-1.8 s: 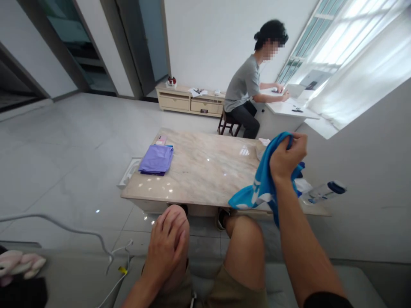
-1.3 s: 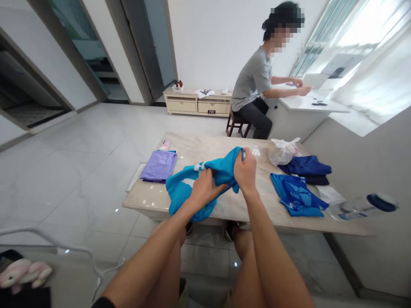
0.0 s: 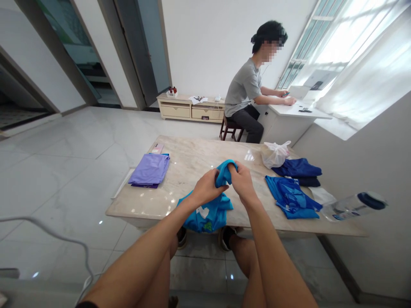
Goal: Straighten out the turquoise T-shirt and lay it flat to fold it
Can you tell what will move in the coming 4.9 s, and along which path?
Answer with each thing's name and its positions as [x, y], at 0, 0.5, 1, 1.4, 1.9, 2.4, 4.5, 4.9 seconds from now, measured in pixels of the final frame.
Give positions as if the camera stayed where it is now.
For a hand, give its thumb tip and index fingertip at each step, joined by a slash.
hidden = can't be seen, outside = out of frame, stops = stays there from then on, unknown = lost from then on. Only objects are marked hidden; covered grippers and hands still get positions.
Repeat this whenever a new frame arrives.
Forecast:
turquoise T-shirt: [211, 205] [214, 188] [218, 182] [207, 199] [202, 189] [220, 184] [204, 180] [203, 184]
left hand: [227, 185]/[222, 179] [200, 176]/[202, 178] [192, 163]/[196, 164] [205, 161]/[205, 162] [207, 154]/[207, 151] [216, 187]/[213, 171] [161, 153]/[166, 156] [160, 154]/[165, 157]
right hand: [228, 161]/[229, 171] [256, 155]/[251, 161] [254, 165]/[253, 164] [213, 182]/[222, 193] [205, 197]/[214, 201] [234, 154]/[234, 169] [247, 172]/[242, 161] [232, 173]/[229, 171]

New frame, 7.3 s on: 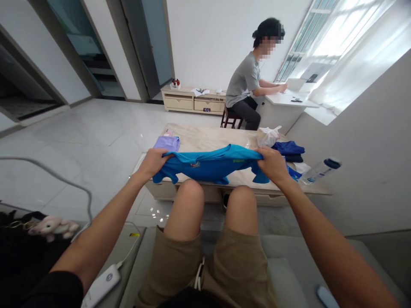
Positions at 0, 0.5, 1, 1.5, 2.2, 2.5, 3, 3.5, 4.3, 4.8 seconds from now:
turquoise T-shirt: [207, 167] [215, 170] [219, 168] [207, 199] [212, 178] [216, 148] [214, 159] [213, 155] [212, 162] [212, 168]
left hand: [171, 155]/[171, 158] [130, 137]/[136, 137] [118, 134]/[120, 147] [140, 175]/[137, 182] [124, 166]/[133, 166] [153, 112]/[150, 117] [201, 160]/[198, 154] [202, 151]/[198, 145] [198, 163]/[194, 157] [192, 170]/[194, 166]
right hand: [260, 159]/[251, 155] [290, 161]/[285, 164] [316, 149]/[304, 153] [283, 193]/[275, 191] [298, 176]/[288, 172] [280, 120]/[281, 127] [224, 166]/[228, 162] [224, 154]/[228, 150] [225, 167]/[230, 162] [231, 174]/[233, 169]

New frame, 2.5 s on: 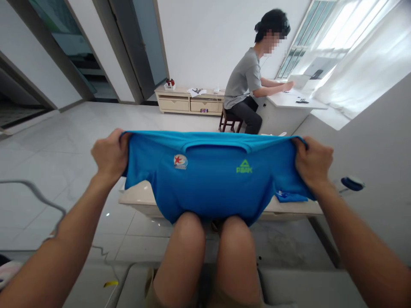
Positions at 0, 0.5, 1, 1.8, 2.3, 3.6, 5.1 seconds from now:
turquoise T-shirt: [212, 178] [212, 175] [212, 169] [211, 178] [211, 185] stops
left hand: [130, 134]/[127, 139] [197, 178]/[194, 170] [199, 164]/[194, 157] [194, 180]/[190, 172] [187, 191]/[189, 183] stops
right hand: [295, 139]/[294, 147] [224, 184]/[229, 177] [223, 167]/[228, 161] [225, 183]/[231, 176] [232, 193]/[234, 186] [232, 191]/[235, 183] [228, 177]/[227, 168]

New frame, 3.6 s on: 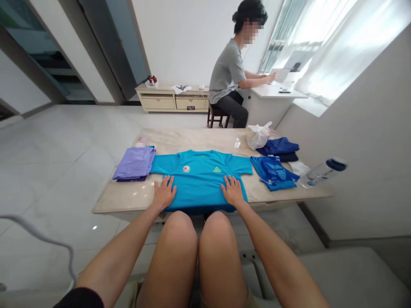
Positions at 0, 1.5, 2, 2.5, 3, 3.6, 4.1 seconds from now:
left hand: [175, 186]/[174, 176] [172, 188]/[174, 180] [172, 188]/[174, 180] [176, 189]/[177, 177] [180, 190]/[179, 178] [174, 180]/[174, 174] [174, 169]/[170, 166]
right hand: [222, 185]/[225, 177] [217, 170]/[214, 162] [213, 172]/[216, 164] [214, 171]/[218, 163] [237, 178]/[239, 171] stops

